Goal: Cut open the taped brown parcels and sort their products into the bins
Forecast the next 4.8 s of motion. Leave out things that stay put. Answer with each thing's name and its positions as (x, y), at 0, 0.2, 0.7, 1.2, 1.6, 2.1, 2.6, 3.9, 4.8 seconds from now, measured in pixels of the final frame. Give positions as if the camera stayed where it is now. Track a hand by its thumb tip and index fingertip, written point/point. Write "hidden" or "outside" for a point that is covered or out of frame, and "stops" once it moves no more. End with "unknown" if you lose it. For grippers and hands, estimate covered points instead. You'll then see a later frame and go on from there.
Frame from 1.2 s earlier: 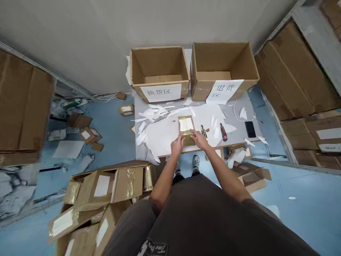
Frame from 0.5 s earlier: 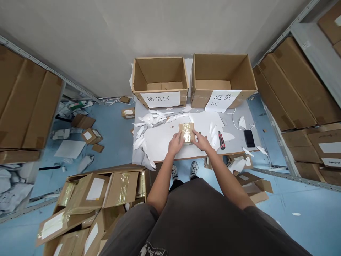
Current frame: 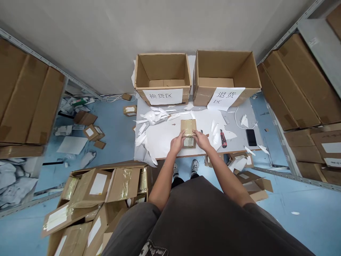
small taped brown parcel: (188, 133) (188, 138) (187, 133) (187, 134) (187, 134) (187, 133) (188, 137) (182, 136) (184, 130)
left hand: (184, 138)/(184, 130) (184, 132)/(182, 125) (184, 147)/(183, 137) (182, 138)/(182, 131) (180, 133)/(181, 127) (183, 144)/(184, 134) (185, 136)/(184, 129) (178, 151)/(174, 139) (184, 146)/(179, 140)
right hand: (194, 136)/(192, 130) (195, 128)/(192, 124) (191, 146)/(191, 136) (192, 136)/(191, 131) (195, 130)/(193, 126) (192, 142)/(190, 136) (192, 132)/(190, 126) (188, 151)/(186, 142) (184, 146)/(178, 139)

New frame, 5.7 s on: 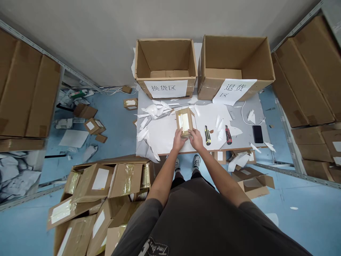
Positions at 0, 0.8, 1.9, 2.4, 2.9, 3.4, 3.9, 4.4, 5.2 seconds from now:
yellow and black utility knife: (207, 135) (207, 135) (207, 135) (207, 135) (195, 127) (181, 118) (180, 119) (193, 133) (205, 137)
right hand: (190, 136)/(187, 129) (191, 136)/(190, 130) (190, 137)/(187, 129) (210, 133)/(211, 128) unknown

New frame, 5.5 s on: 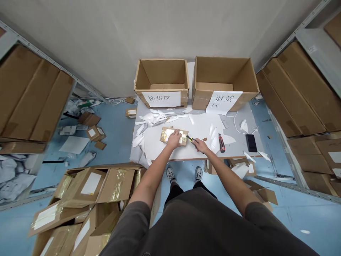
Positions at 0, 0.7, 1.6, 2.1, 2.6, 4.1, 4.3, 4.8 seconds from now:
left hand: (180, 146)/(181, 137) (180, 147)/(181, 134) (180, 147)/(182, 139) (180, 147)/(182, 138) (180, 147)/(182, 140) (179, 138)/(181, 133) stops
right hand: (193, 141)/(193, 143) (192, 140)/(195, 144) (191, 140)/(194, 141) (191, 142)/(194, 146) (191, 143)/(194, 147) (194, 142)/(194, 140) (193, 141)/(193, 140) (193, 138)/(193, 136)

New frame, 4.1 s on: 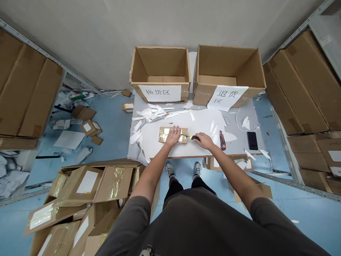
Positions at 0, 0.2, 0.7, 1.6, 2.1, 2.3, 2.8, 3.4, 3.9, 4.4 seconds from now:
small taped brown parcel: (173, 135) (173, 135) (174, 136) (171, 135) (167, 134) (167, 133) (164, 131) stops
yellow and black utility knife: (194, 138) (195, 138) (195, 133) (183, 127) (179, 123) (182, 131) (187, 127) (185, 130) (187, 137) (188, 141)
left hand: (179, 135)/(181, 130) (179, 135)/(181, 130) (179, 135)/(181, 130) (168, 139)/(164, 130) (165, 143)/(171, 138) (168, 141)/(173, 139) (173, 139)/(173, 130) (172, 140)/(171, 127) (172, 140)/(171, 128) (173, 137)/(171, 127)
right hand: (194, 140)/(195, 138) (194, 139)/(194, 138) (194, 136)/(194, 134) (178, 130)/(181, 131) (173, 129)/(178, 128) (177, 137)/(182, 135) (183, 124)/(184, 128) (183, 132)/(185, 132) (180, 134)/(184, 137) (184, 139)/(187, 142)

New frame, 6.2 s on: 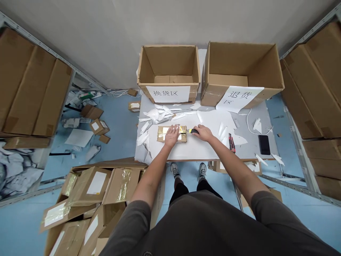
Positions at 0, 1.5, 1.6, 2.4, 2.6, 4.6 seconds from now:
yellow and black utility knife: (194, 131) (188, 136) (188, 137) (183, 138) (182, 138) hidden
left hand: (180, 135)/(180, 127) (170, 140)/(171, 137) (170, 140)/(172, 138) (168, 141)/(169, 140) (162, 138)/(159, 133) (178, 140)/(168, 125)
right hand: (194, 133)/(195, 131) (182, 139)/(188, 139) (182, 139)/(188, 139) (177, 137)/(180, 139) (175, 135)/(179, 138) (170, 134)/(173, 128)

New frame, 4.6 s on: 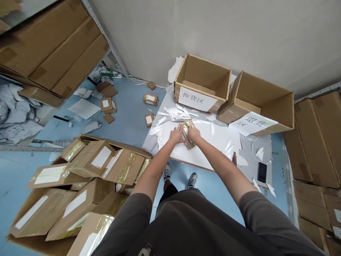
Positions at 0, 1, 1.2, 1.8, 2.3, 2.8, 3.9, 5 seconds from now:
yellow and black utility knife: hidden (201, 146) (207, 145) (208, 146) (207, 143) (209, 151) (209, 146) (213, 145)
left hand: (190, 142)/(184, 125) (188, 143)/(183, 125) (190, 142)/(190, 129) (192, 143)/(196, 139) (194, 145)/(197, 139) (194, 145)/(198, 140) (196, 139)/(199, 133) (198, 139)/(199, 135)
right hand: (184, 133)/(188, 129) (204, 152)/(201, 150) (208, 147)/(208, 147) (209, 146)/(207, 149) (206, 142)/(207, 145) (205, 144)/(207, 150) (209, 147)/(208, 146) (212, 145)/(211, 146)

